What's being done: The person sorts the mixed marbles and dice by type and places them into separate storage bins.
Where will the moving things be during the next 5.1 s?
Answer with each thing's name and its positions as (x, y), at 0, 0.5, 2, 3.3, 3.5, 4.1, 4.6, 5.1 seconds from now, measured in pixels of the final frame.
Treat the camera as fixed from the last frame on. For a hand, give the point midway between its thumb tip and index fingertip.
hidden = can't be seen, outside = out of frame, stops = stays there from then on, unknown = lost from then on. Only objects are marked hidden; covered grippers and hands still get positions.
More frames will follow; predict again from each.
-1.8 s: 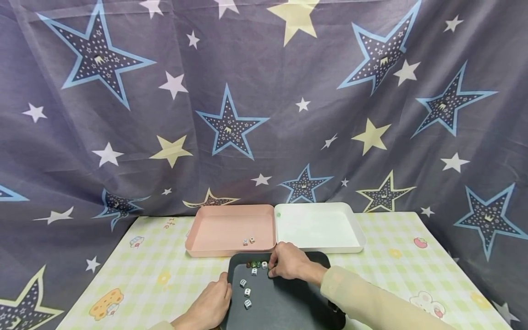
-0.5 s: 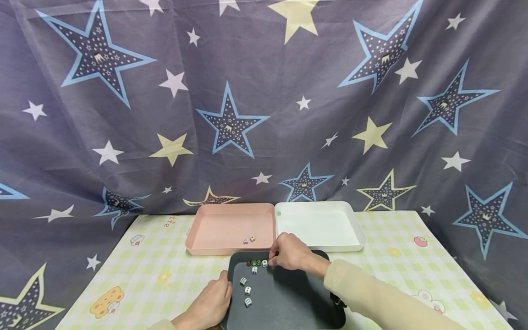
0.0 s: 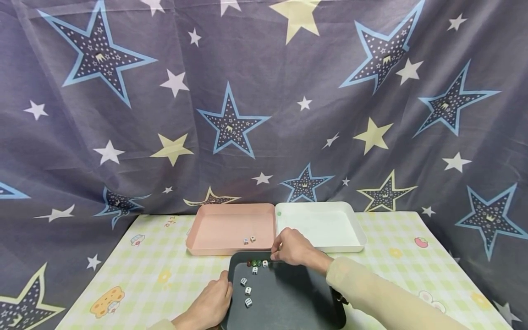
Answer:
yellow-green glass marble: (273, 257) (276, 247) (298, 233) (280, 225) stops
right hand: (266, 256) (269, 247) (293, 233) (292, 226) (291, 227) (284, 232) (278, 239) (269, 253)

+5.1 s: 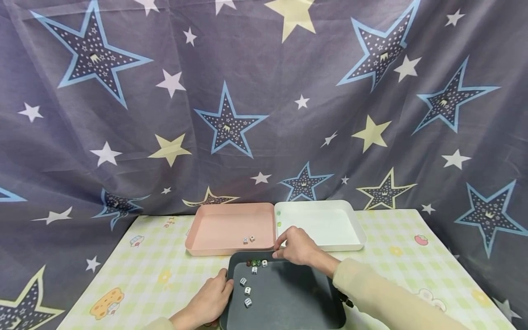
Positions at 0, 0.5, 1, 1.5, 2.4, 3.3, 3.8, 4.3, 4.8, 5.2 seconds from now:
white die: (254, 270) (254, 270) (254, 270) (254, 270) (254, 270) (253, 270) (253, 270) (254, 269) (256, 263) (257, 258)
right hand: (268, 253) (262, 265) (257, 269) (255, 270) (250, 271) (248, 271) (248, 272) (248, 271) (251, 263) (252, 259)

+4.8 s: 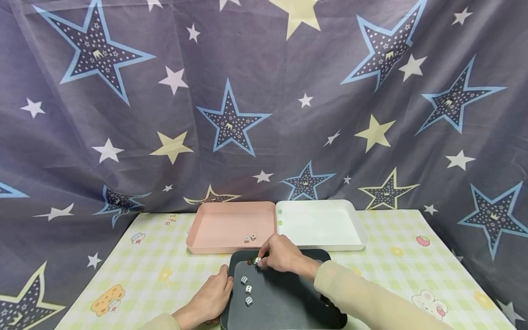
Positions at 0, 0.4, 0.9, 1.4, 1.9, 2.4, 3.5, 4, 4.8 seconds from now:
white die: (257, 261) (259, 257) (259, 253) (261, 247) (262, 240) (263, 237) (261, 236) stops
right hand: (253, 262) (254, 258) (254, 254) (256, 247) (257, 240) (257, 236) (256, 234) (254, 235) (257, 230)

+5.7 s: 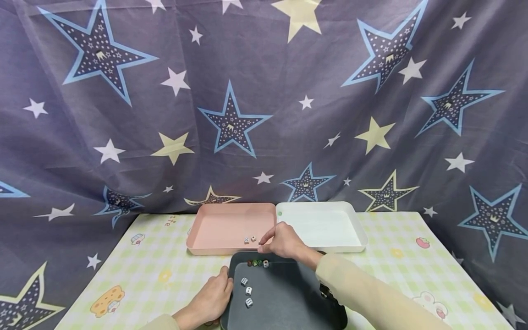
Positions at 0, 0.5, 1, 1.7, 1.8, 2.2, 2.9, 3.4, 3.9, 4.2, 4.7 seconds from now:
right hand: (254, 247) (250, 261) (249, 271) (247, 281) (246, 283) (243, 287) (242, 289) (243, 289) stops

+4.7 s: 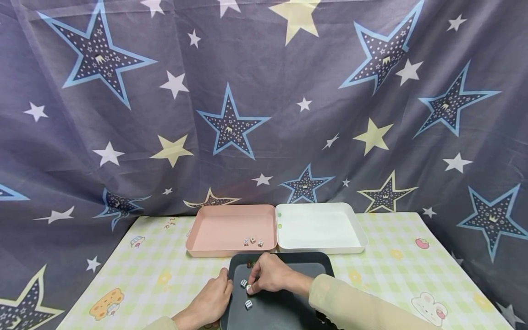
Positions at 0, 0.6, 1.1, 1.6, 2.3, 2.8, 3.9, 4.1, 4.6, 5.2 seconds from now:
white die: (248, 288) (249, 276) (252, 266) (254, 258) (257, 246) (259, 242) (261, 236) (262, 237) (261, 237) (258, 236)
right hand: (244, 288) (244, 276) (247, 267) (248, 259) (251, 247) (253, 242) (256, 235) (256, 236) (255, 237) (252, 234)

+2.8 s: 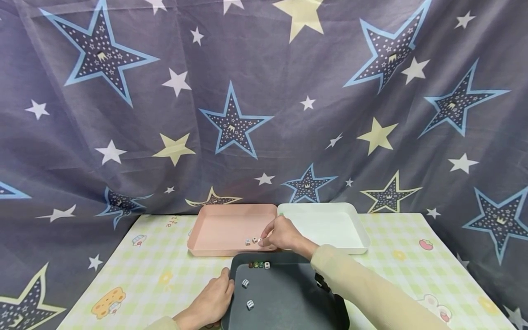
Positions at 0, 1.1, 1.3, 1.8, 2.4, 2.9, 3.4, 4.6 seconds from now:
right hand: (255, 241) (258, 235) (258, 236) (257, 236) (254, 233) (257, 227) (257, 232) (257, 251)

